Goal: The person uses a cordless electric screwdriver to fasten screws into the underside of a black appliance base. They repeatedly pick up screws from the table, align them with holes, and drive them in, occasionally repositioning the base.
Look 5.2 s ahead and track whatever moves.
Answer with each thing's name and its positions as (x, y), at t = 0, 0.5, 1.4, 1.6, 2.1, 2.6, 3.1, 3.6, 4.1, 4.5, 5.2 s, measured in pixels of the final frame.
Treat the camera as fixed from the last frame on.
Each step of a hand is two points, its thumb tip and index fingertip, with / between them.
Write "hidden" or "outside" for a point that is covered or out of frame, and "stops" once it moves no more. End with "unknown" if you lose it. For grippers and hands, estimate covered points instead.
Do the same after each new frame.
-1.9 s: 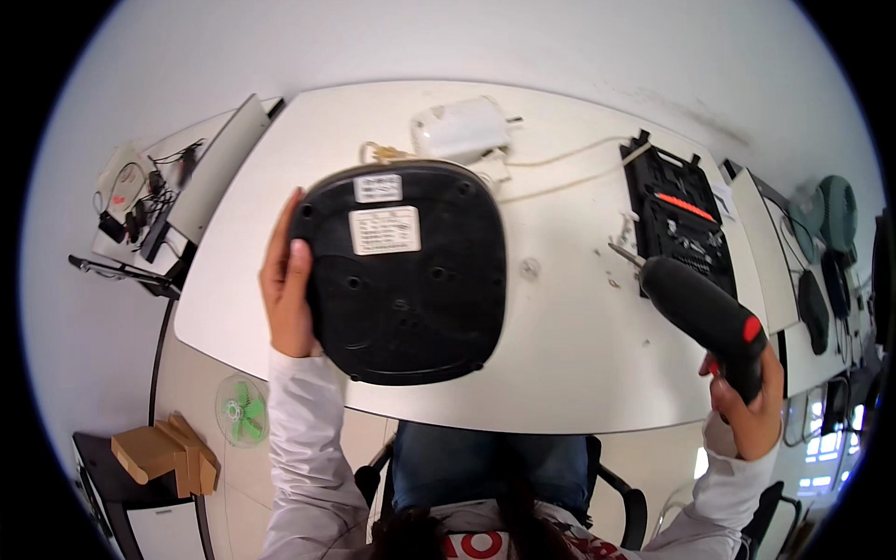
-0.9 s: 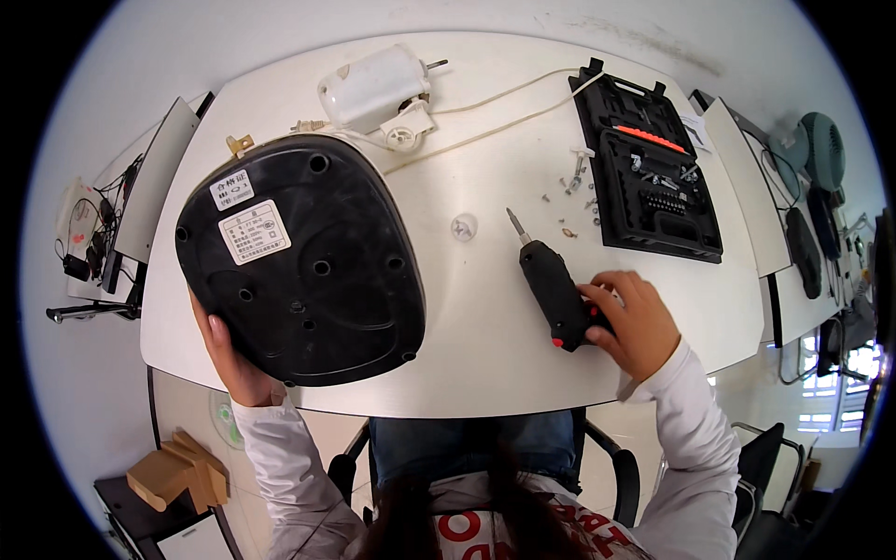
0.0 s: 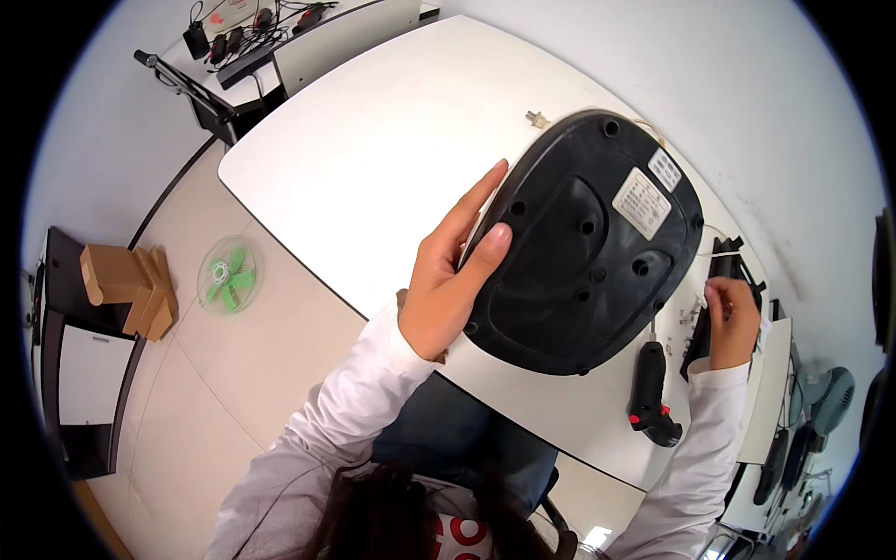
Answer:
black appliance base with white labels: (588, 245) (585, 238) (580, 234) (588, 238) (601, 247) (607, 247) (603, 249) (590, 236) (581, 212) (601, 264) (615, 303)
black and red cordless screwdriver: (648, 389) (648, 389) (648, 389) (648, 389) (648, 389) (648, 389) (648, 389) (648, 389) (648, 383) (757, 414) (696, 420)
small silver screw: hidden (616, 274) (599, 290) (594, 286) (602, 245) (595, 222) (582, 225) (558, 193) (565, 133) (590, 219) (609, 302)
left hand: (508, 225)/(500, 171) (486, 217)/(480, 171) (465, 213)/(465, 171) (477, 219)/(471, 174) (502, 246)/(494, 195) (511, 253)/(498, 200) (505, 255)/(493, 203) (485, 223)/(477, 179) (471, 126)/(492, 119) (496, 224)/(486, 174) (534, 326)/(507, 242)
right hand: (711, 292)/(714, 286) (628, 292)/(638, 272) (602, 307)/(617, 290) (599, 301)/(615, 288) (606, 261)/(624, 248) (600, 238)/(617, 226) (602, 253)/(617, 232) (691, 419)/(717, 374) (647, 435)/(663, 399) (725, 460)/(734, 432) (680, 485)/(702, 448)

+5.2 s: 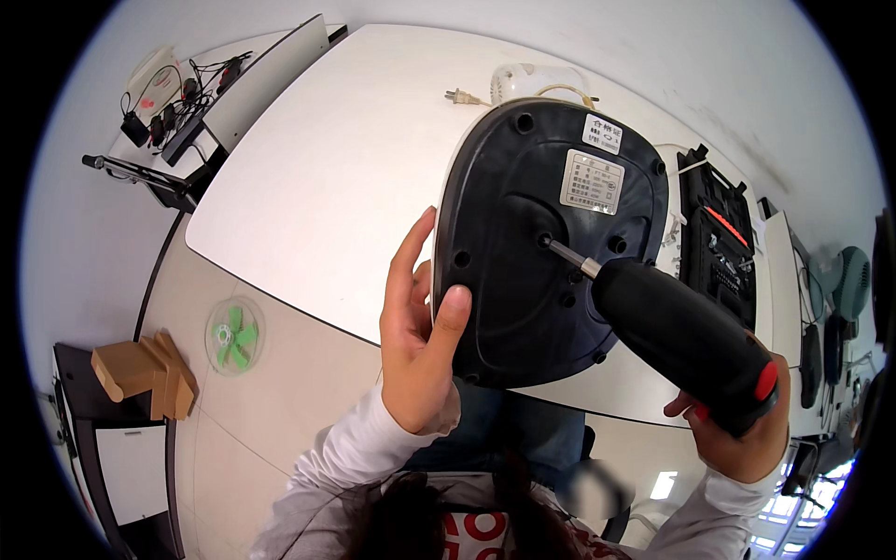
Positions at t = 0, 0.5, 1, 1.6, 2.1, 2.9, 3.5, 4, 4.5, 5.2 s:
black appliance base with white labels: (552, 242) (558, 249) (536, 247) (543, 250) (550, 248) (532, 233) (480, 218) (476, 228) (476, 230) (461, 229)
black and red cordless screwdriver: (683, 340) (665, 367) (621, 389) (625, 387) (630, 383) (742, 427) (633, 364) (635, 338) (638, 327) (633, 313)
left hand: (467, 288)/(429, 218) (482, 300)/(439, 229) (447, 304)/(413, 241) (456, 305)/(421, 241) (463, 302)/(431, 241) (435, 286)/(411, 226) (366, 270)/(368, 228) (371, 284)/(366, 249) (376, 287)/(375, 244) (416, 310)/(362, 272)
right hand: (697, 415)/(708, 368) (676, 453)/(701, 388) (638, 460)/(675, 401) (636, 461)/(675, 405) (638, 452)/(678, 398) (735, 457)/(753, 422) (649, 404)/(663, 367) (632, 388)/(661, 334) (709, 316)/(710, 299) (654, 396)/(686, 361)

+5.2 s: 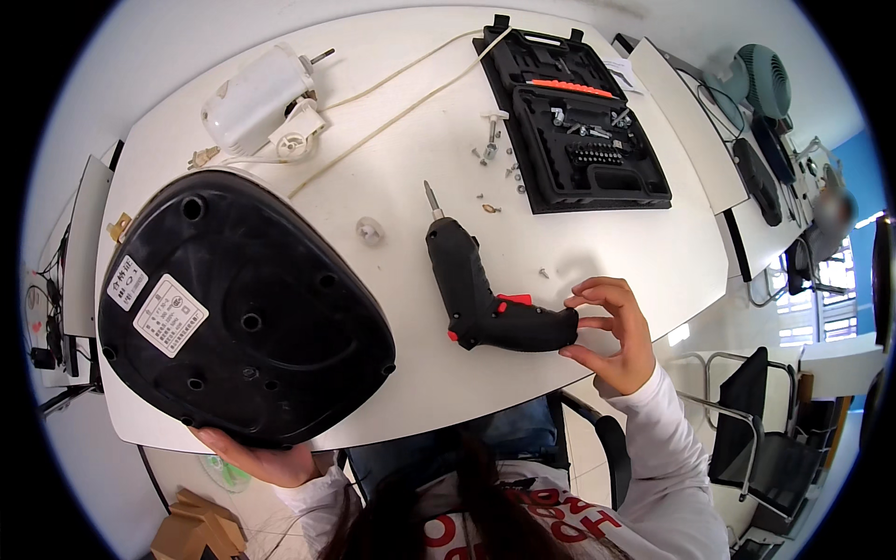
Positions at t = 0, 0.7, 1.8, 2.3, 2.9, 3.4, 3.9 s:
black appliance base with white labels: (244, 311) (258, 307) (245, 303) (228, 307) (216, 314) (211, 311) (204, 319)
black and red cordless screwdriver: (465, 287) (462, 322) stops
small silver screw: (543, 273) (572, 281) (186, 422) (166, 411) (157, 408) (176, 380) (173, 383)
left hand: (253, 416)/(193, 417) (212, 425)/(201, 373) (257, 401)/(199, 350) (239, 401)/(183, 350) (209, 412)/(173, 363) (204, 417)/(171, 367) (201, 418)/(171, 367)
right hand: (566, 347)/(584, 291) (572, 262)/(575, 255) (219, 404)/(199, 396) (201, 391)/(179, 389) (173, 394)/(164, 389) (178, 407)/(148, 401) (561, 331)/(537, 269)

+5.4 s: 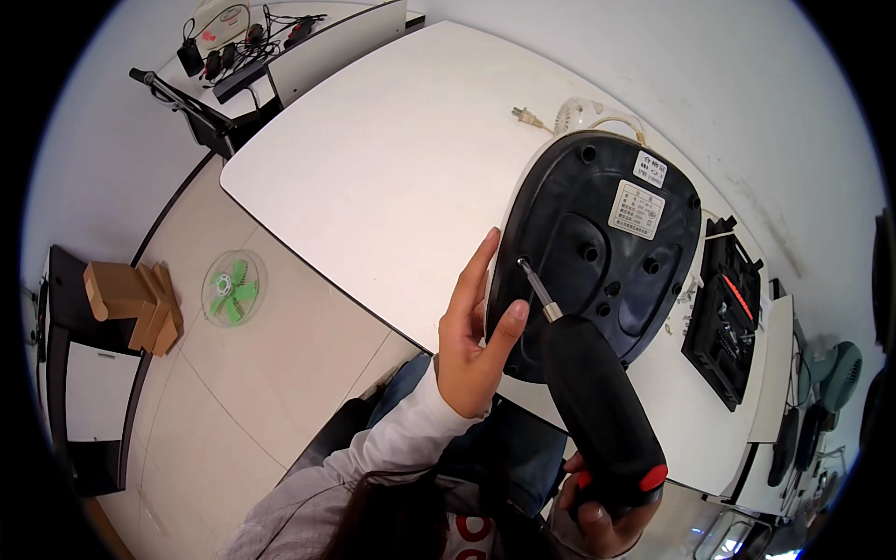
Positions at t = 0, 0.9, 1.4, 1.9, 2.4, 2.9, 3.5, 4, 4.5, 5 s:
black appliance base with white labels: (594, 256) (614, 275) (598, 270) (591, 266) (587, 265) (587, 264) (589, 265) (563, 256) stops
black and red cordless screwdriver: (602, 406) (620, 424) (591, 424) (571, 418) (564, 413) (559, 411) (598, 503) (650, 436) (655, 392) (666, 377)
small silver screw: (522, 262) (549, 285) (524, 286) hidden hidden hidden hidden hidden hidden hidden
left hand: (522, 305)/(490, 239) (543, 318)/(518, 253) (521, 319)/(497, 257) (508, 314)/(484, 256) (509, 312)/(484, 257) (511, 314)/(482, 255) (513, 307)/(478, 245) (483, 297)/(454, 242) (490, 308)/(448, 248) (500, 347)/(449, 266)
right hand: (563, 496)/(616, 440) (588, 520)/(623, 455) (562, 521)/(608, 455) (535, 515)/(594, 447) (529, 509)/(586, 444) (524, 508)/(582, 440) outside/(612, 516) (620, 473)/(653, 456) (634, 437)/(668, 406) (689, 302)/(690, 295)

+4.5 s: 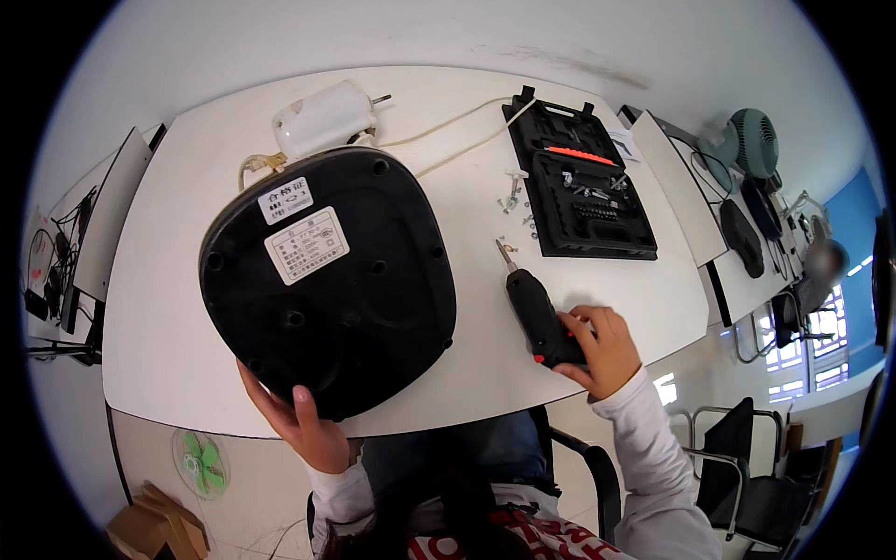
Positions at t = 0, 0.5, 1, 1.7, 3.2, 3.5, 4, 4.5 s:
black appliance base with white labels: (329, 281) (335, 284) (358, 269) (307, 248) (243, 249) (234, 260) (232, 272) (236, 271)
black and red cordless screwdriver: (539, 319) (532, 304) (532, 304) (532, 304) (532, 304) (537, 302) (708, 302) (510, 360)
small silver screw: hidden hidden hidden (287, 348) (233, 370) (234, 374) (265, 375) (280, 373)
left hand: (294, 384)/(242, 353) (331, 406)/(255, 366) (383, 408)/(273, 366) (288, 357)/(231, 310) (269, 372)/(193, 315) (271, 374)/(193, 322) (303, 368)/(204, 324) (332, 367)/(213, 328)
right hand: (555, 369)/(567, 318) (520, 204)/(516, 196) (510, 191)/(507, 186) (308, 350)/(293, 334) (611, 345)/(581, 288) (581, 336)/(565, 294) (714, 349)/(725, 315) (655, 389)/(630, 392)

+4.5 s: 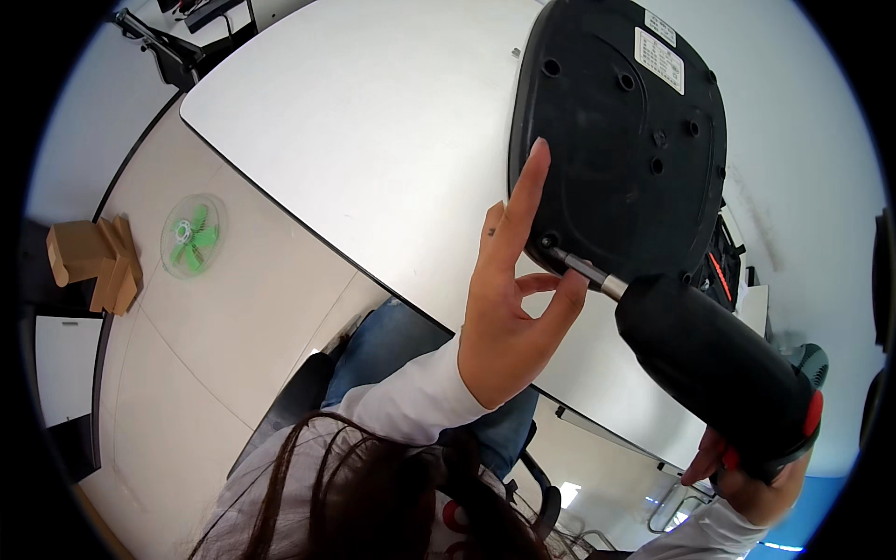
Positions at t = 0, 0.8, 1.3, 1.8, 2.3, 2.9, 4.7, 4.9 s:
black appliance base with white labels: (619, 143) (632, 149) (626, 151) (625, 151) (629, 158) (636, 165) (572, 143) (563, 142)
black and red cordless screwdriver: (717, 367) (711, 378) (701, 366) (695, 364) (690, 373) (681, 382) (645, 397) (628, 381)
small silver screw: (547, 242) (564, 257) (558, 258) (556, 257) hidden hidden hidden hidden
left hand: (578, 276)/(543, 149) (586, 280)/(560, 171) (574, 284)/(556, 171) (568, 283)/(552, 172) (572, 290)/(561, 181) (584, 300)/(582, 198) (481, 227)/(441, 159) (462, 219)/(430, 159)
right hand: (724, 450)/(723, 439) (718, 488)/(713, 454) (714, 485)/(713, 417) (704, 485)/(710, 419) (685, 494)/(733, 391) (694, 499)/(722, 423) (625, 448)/(654, 411) (616, 427)/(641, 393)

